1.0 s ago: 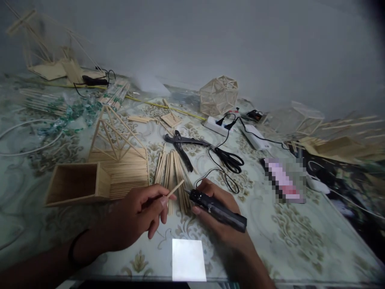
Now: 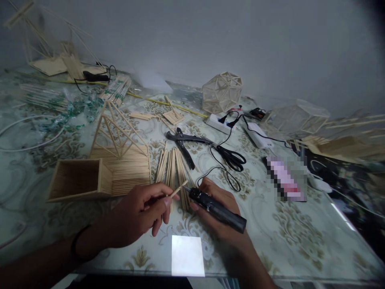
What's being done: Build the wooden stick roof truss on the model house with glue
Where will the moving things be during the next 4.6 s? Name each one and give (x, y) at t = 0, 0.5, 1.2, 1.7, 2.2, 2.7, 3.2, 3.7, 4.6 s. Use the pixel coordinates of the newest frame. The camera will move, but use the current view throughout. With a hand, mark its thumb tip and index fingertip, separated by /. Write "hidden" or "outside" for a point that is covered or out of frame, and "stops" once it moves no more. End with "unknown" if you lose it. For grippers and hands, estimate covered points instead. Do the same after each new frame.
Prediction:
black hot glue gun: (217, 210) (220, 208) (289, 188) (263, 190) (229, 186) stops
left hand: (173, 199)/(176, 209) (174, 199)/(175, 210) (172, 199)/(174, 203) (172, 197)/(172, 199) (172, 198)/(172, 200) (172, 195)/(170, 202) (174, 201)/(171, 210) stops
right hand: (190, 200)/(203, 212) (192, 197)/(204, 208) (260, 182)/(254, 184) (258, 194)/(266, 197) (214, 208)/(207, 201) (190, 192)/(195, 182) (186, 190)/(192, 182) (183, 191)/(191, 181) (182, 192)/(191, 185)

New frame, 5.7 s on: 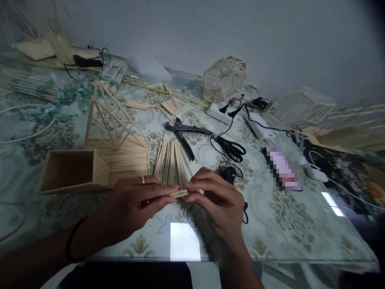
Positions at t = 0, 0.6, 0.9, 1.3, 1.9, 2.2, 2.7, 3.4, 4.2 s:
long wooden stick: (168, 195) (169, 197) (168, 197) (167, 196) (167, 197) (167, 196) (168, 196) (177, 191) (167, 197)
short wooden stick piece: (181, 194) (179, 196) (178, 196) (178, 195) (180, 196) (181, 195) (179, 194) (201, 184) hidden
left hand: (174, 196)/(181, 191) (173, 197)/(177, 192) (171, 197)/(178, 194) (171, 197)/(175, 192) (175, 200)/(175, 202) (174, 199)/(177, 192) (170, 195)/(176, 194) (172, 196)/(177, 196) (173, 192)/(165, 195)
right hand: (182, 191)/(183, 186) (184, 192)/(183, 194) (183, 192)/(182, 193) (181, 191)/(182, 191) (181, 190)/(182, 191) (183, 189)/(184, 189) (182, 188)/(181, 189) (202, 177)/(202, 178) (225, 188)/(230, 181)

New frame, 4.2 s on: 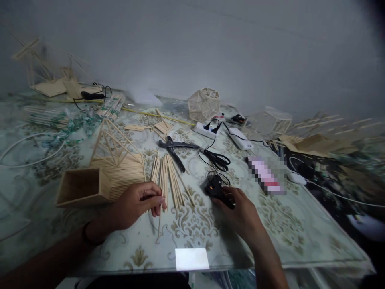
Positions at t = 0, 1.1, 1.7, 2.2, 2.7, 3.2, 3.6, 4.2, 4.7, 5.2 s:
black hot glue gun: (218, 191) (213, 217) (195, 211) (188, 211) (222, 195) (234, 195) (246, 195) stops
long wooden stick: (161, 205) (161, 193) (165, 203) (164, 204) (160, 205) (162, 214) (164, 210) (164, 216) (154, 213) (153, 213)
left hand: (166, 200)/(160, 204) (162, 191)/(164, 196) (170, 204)/(165, 206) (167, 204)/(163, 206) (166, 204)/(161, 207) (168, 216)/(162, 218) (170, 213)/(164, 215) (170, 214)/(163, 218) (164, 200)/(165, 184) (163, 198)/(162, 178)
right hand: (215, 197)/(219, 190) (202, 229)/(195, 207) (185, 218)/(179, 220) (177, 218)/(172, 213) (215, 197)/(210, 197) unknown

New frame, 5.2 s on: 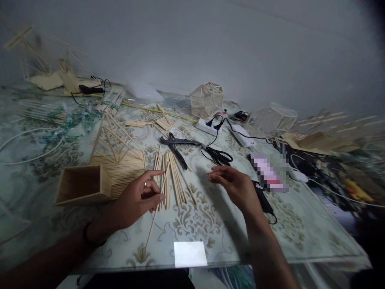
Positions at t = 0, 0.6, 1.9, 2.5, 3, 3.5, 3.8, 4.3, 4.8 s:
long wooden stick: (155, 211) (156, 212) (150, 212) (158, 204) (158, 203) (158, 205) (161, 202) (160, 197) (153, 214)
long wooden stick: (188, 189) (188, 189) (194, 181) (175, 205) (163, 205) (165, 202) (168, 203) (168, 204) hidden
left hand: (165, 195)/(164, 175) (167, 197)/(166, 179) (166, 198)/(167, 190) (171, 197)/(164, 200) (168, 199)/(162, 199) (169, 200)/(163, 203) (171, 202)/(165, 204) (163, 184)/(160, 189) (165, 192)/(168, 198)
right hand: (211, 172)/(212, 171) (216, 167)/(223, 182) (193, 183)/(194, 187) (170, 202)/(172, 194) (162, 203)/(166, 200) (165, 177)/(165, 181) (160, 178)/(164, 183) (164, 179)/(167, 187) (197, 178)/(200, 180)

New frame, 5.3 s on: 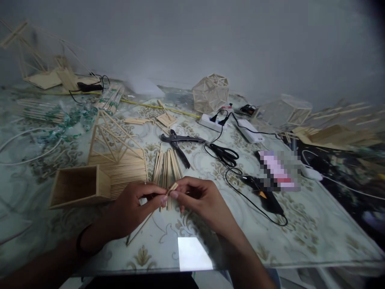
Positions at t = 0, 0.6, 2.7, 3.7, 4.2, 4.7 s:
black hot glue gun: (265, 195) (265, 195) (224, 185) (191, 197) stops
long wooden stick: (153, 212) (153, 213) (157, 188) (160, 190) stops
short wooden stick piece: (173, 188) (172, 187) (168, 179) (172, 181) stops
left hand: (167, 197)/(171, 202) (165, 194)/(166, 207) (162, 187)/(166, 186) (163, 191)/(170, 190) stops
right hand: (165, 196)/(171, 192) (174, 183)/(172, 189) (202, 189)/(209, 193) (177, 200)/(188, 207) (178, 199)/(189, 207) (180, 196)/(192, 206)

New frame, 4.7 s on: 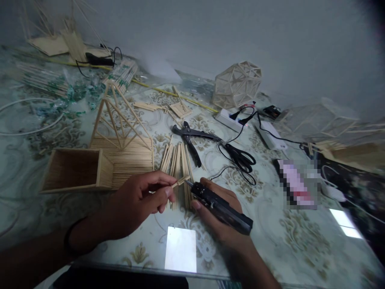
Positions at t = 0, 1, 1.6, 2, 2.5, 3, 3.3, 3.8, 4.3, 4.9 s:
black hot glue gun: (220, 207) (264, 173) (260, 185) stops
long wooden stick: (170, 188) (167, 189) (165, 188) (165, 188) (163, 190) (162, 209) (162, 210) stops
long wooden stick: (220, 196) (220, 196) (227, 209) (233, 230) (186, 223) hidden (183, 227) (183, 227) (184, 229) hidden
left hand: (173, 190)/(180, 190) (173, 190)/(175, 190) (174, 189)/(173, 185) (174, 187)/(172, 184) (170, 188)/(168, 190) (173, 194)/(167, 194) (173, 196)/(165, 195) (172, 197)/(165, 196) (172, 197)/(167, 197) (173, 194)/(170, 199)
right hand: (191, 197)/(205, 212) (239, 176)/(242, 181) (217, 191)/(219, 196) (202, 188)/(208, 189) (179, 192)/(196, 172) (173, 198)/(193, 179) (173, 199)/(188, 181) (172, 199)/(189, 182) (173, 201)/(186, 181) (177, 198)/(188, 181)

